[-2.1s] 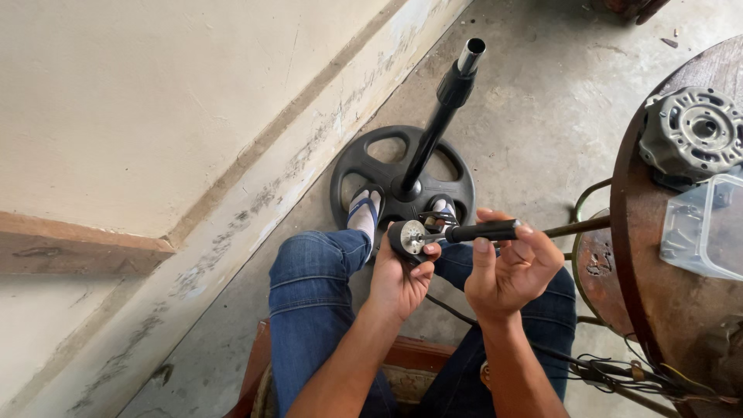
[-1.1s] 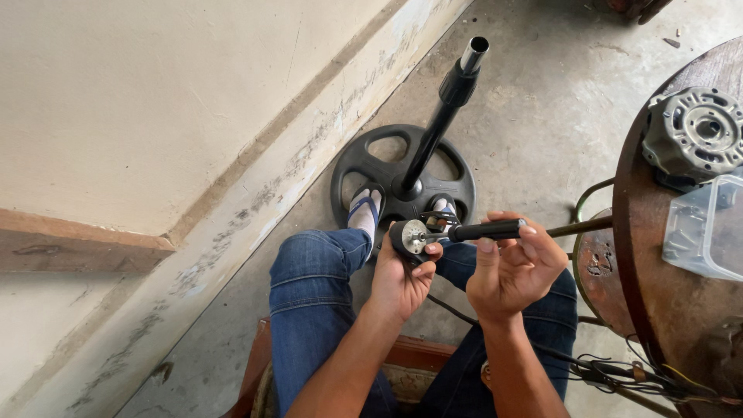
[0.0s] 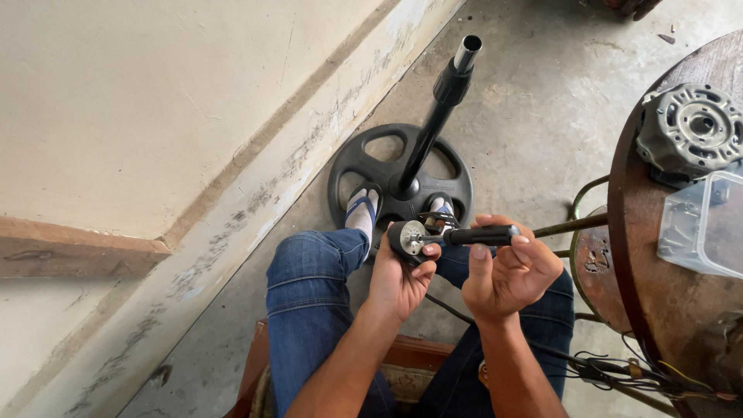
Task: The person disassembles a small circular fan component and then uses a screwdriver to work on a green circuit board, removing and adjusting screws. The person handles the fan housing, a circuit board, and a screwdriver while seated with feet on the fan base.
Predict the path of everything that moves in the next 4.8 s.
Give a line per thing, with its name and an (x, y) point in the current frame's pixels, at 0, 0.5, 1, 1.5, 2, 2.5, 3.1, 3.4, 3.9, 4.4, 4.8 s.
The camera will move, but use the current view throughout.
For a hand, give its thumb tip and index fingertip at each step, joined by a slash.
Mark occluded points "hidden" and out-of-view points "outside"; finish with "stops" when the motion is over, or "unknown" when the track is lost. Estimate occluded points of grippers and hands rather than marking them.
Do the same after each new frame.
black-handled screwdriver: (474, 236) (475, 236) (477, 236) (463, 243) (514, 250) (435, 243) (430, 250) (437, 250) (459, 239) (459, 226) (458, 231)
round metal detent disc: (413, 237) (413, 237) (412, 238) (408, 240) (408, 241) (408, 236) (406, 239) (406, 240) (408, 241) (398, 240) (415, 250)
left hand: (392, 220)/(422, 227) (392, 220)/(422, 224) (392, 230)/(422, 231) (396, 231)/(417, 236) (397, 232)/(429, 230) (393, 229)/(424, 235) (394, 229)/(424, 237) (392, 232)/(424, 235) (396, 228)/(426, 232) (389, 224)/(419, 225) (401, 231)/(437, 225)
right hand: (479, 242)/(520, 240) (487, 241)/(522, 237) (468, 240)/(518, 224) (458, 245)/(502, 231) (508, 238)/(561, 219) (406, 249)/(418, 231) (413, 252)/(415, 236) (418, 251)/(421, 237) (440, 230)/(440, 224) (424, 236)/(437, 210) (422, 250)/(425, 234)

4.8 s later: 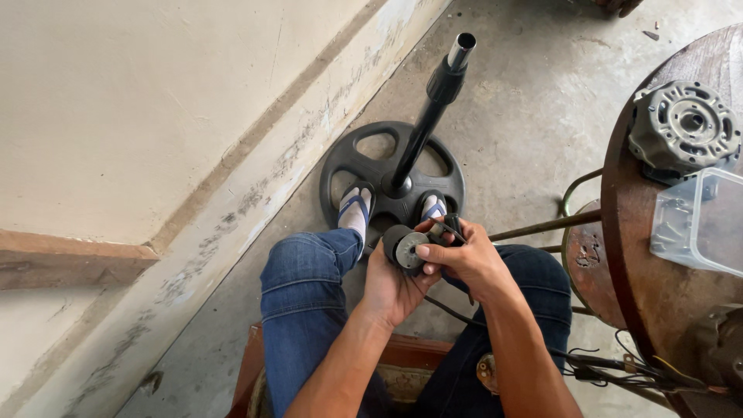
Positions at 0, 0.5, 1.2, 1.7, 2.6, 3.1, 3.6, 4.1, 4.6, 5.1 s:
black-handled screwdriver: (454, 230) (461, 230) (486, 229) (489, 226) (477, 228) (478, 227) (487, 229) (537, 229) (575, 238) (612, 228)
black fan neck joint with metal bracket: (403, 246) (408, 245) (438, 239) (438, 235) (430, 242) (430, 241) (436, 236) (476, 228) (516, 223) (545, 216)
round metal detent disc: (411, 250) (416, 251) (440, 239) (440, 233) (421, 239) (419, 237) (392, 228) (406, 247) (460, 265) (700, 288)
left hand: (397, 230)/(433, 224) (388, 231)/(416, 238) (406, 223)/(411, 222) (388, 222)/(402, 221) (421, 242)/(420, 219) (418, 241)/(411, 225) (380, 219)/(393, 224) (408, 227)/(420, 246) (459, 243)/(472, 262) (697, 288)/(689, 277)
right hand: (419, 249)/(421, 233) (423, 251)/(423, 231) (452, 231)/(464, 229) (452, 227)/(467, 225) (436, 235)/(451, 231) (439, 232)/(455, 231) (453, 224)/(457, 224) (502, 215)/(498, 215) (548, 215)/(540, 213) (578, 214)/(584, 217)

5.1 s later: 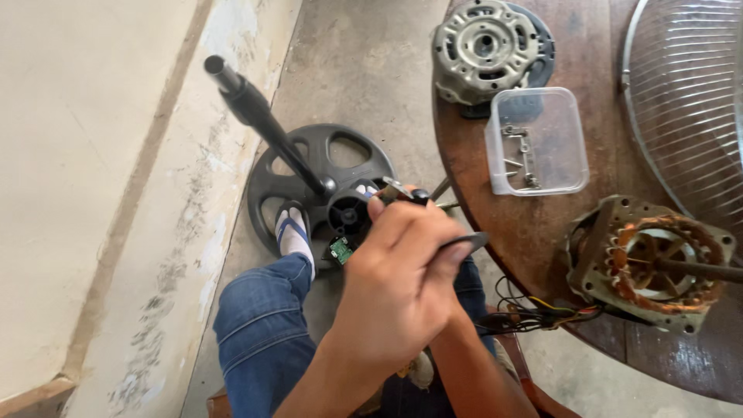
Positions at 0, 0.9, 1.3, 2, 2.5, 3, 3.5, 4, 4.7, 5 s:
black-handled screwdriver: (419, 197) (429, 212) (433, 218) (407, 223) (412, 225) (439, 212) (489, 222) (608, 221) (585, 190) (595, 225)
black fan neck joint with metal bracket: (351, 214) (388, 202) (386, 197) (349, 224) (363, 217) (361, 224) (374, 224) (394, 240) (404, 244) (401, 238)
round metal detent disc: (467, 243) (504, 180) (517, 158) stops
metal pivot pin: hidden hidden hidden hidden (389, 225) (417, 224) (455, 214) (539, 180) (522, 175) (516, 174)
left hand: (463, 244)/(457, 235) (535, 172)/(545, 158) (437, 170)/(418, 128) (324, 203)/(351, 201) (338, 206)/(366, 205) (350, 216)/(354, 203) (388, 235)/(377, 216) (409, 250)/(394, 232) (422, 255)/(409, 237) (415, 252)/(403, 228)
right hand: (377, 199)/(394, 196) (423, 188)/(418, 190) (417, 190)/(406, 190) (403, 212)/(382, 194) (404, 208)/(393, 191) (422, 198)/(423, 180) (473, 201)/(480, 193) (549, 172)/(571, 182) (554, 170)/(570, 161) (570, 183)/(581, 172)

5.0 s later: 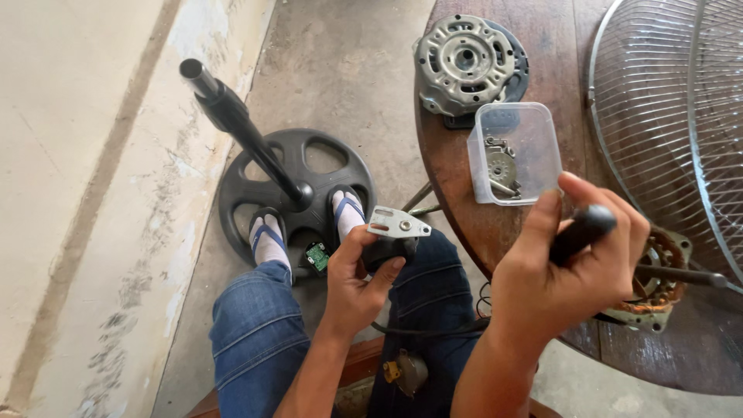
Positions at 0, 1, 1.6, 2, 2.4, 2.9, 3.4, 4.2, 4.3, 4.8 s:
black-handled screwdriver: (577, 236) (380, 251) (377, 241) (370, 241) (369, 250) (369, 256) (394, 229) (391, 223) stops
black fan neck joint with metal bracket: (390, 246) (332, 229) (326, 228) (338, 186) (470, 83) (500, 38) (477, 48) (466, 63) stops
left hand: (405, 260)/(392, 237) (304, 220)/(322, 210) (334, 242)/(314, 209) (354, 207)/(315, 166) (478, 114)/(456, 54) (504, 67)/(486, 10) (491, 59)/(459, 21) (369, 263)/(360, 258) (374, 307)/(365, 290) (411, 390)/(405, 341)
right hand: (554, 196)/(563, 185) (344, 239)/(345, 213) (343, 254)/(349, 213) (345, 262)/(364, 220) (355, 268)/(365, 236) (358, 259)/(370, 249) (382, 222)/(391, 226) (374, 217)/(386, 221) (372, 216)/(385, 220) (371, 211)/(385, 219)

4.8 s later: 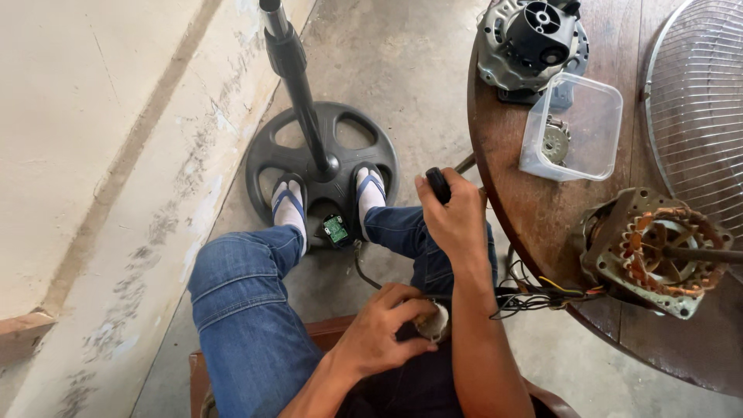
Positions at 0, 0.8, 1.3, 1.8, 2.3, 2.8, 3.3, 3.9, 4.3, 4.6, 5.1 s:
black-handled screwdriver: (439, 186) (456, 187) (459, 185) (462, 187) (457, 186) (452, 185) (443, 185) (417, 197) (411, 197) stops
small round oscillation motor: (432, 322) (430, 295) (434, 289) (425, 282) (424, 283) (425, 287) (426, 294) (419, 310) stops
control panel with green circuit board: (336, 229) (336, 229) (336, 229) (336, 229) (336, 229) (336, 229) (336, 229) (336, 229) (336, 229) (331, 209) (372, 137)
black sleeved cable: (368, 280) (368, 280) (368, 280) (368, 280) (368, 280) (368, 280) (368, 280) (368, 280) (366, 268) (313, 248) (253, 247)
left hand: (432, 352)/(432, 306) (411, 299)/(423, 265) (423, 287)/(432, 266) (413, 262)/(419, 276) (413, 259)/(417, 284) (411, 263)/(402, 295) (412, 268)/(417, 296) (378, 266)/(364, 264) (367, 259)/(372, 258) (351, 232)/(349, 218) (361, 219)/(367, 189)
right hand: (420, 175)/(431, 186) (430, 176)/(430, 187) (433, 173)/(429, 184) (435, 177)/(430, 187) (431, 177)/(426, 187) (427, 175)/(422, 186) (417, 179)/(415, 189) (393, 193)/(399, 196) (387, 193)/(394, 196) stops

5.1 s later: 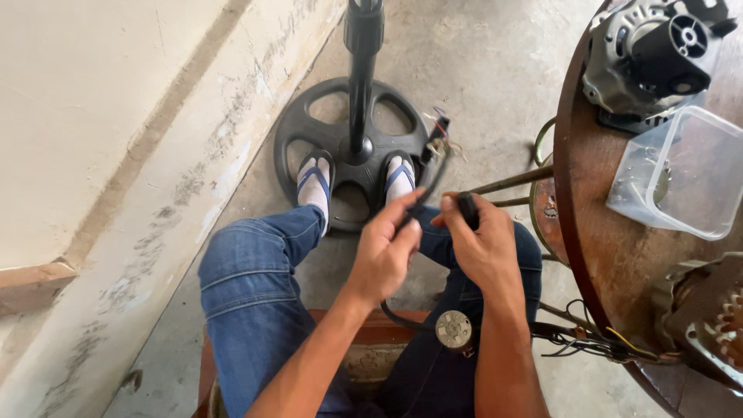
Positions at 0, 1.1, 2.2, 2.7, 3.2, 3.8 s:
black-handled screwdriver: (467, 210) (436, 287) (430, 192) (417, 204) (474, 193) (487, 196)
control panel with green circuit board: (437, 137) (390, 181) (376, 209) (370, 205) (378, 213) (394, 221)
black sleeved cable: (389, 311) (328, 371) (260, 377) (267, 350) (304, 335) (304, 319)
left hand: (415, 227)/(424, 194) (357, 166)/(390, 172) (354, 182)/(382, 165) (344, 183)/(381, 181) (358, 187)/(403, 172) (379, 198)/(421, 203)
right hand: (446, 199)/(444, 203) (414, 311)/(393, 284) (402, 194)/(401, 176) (390, 208)/(385, 185) (501, 184)/(503, 147) (506, 197)/(529, 172)

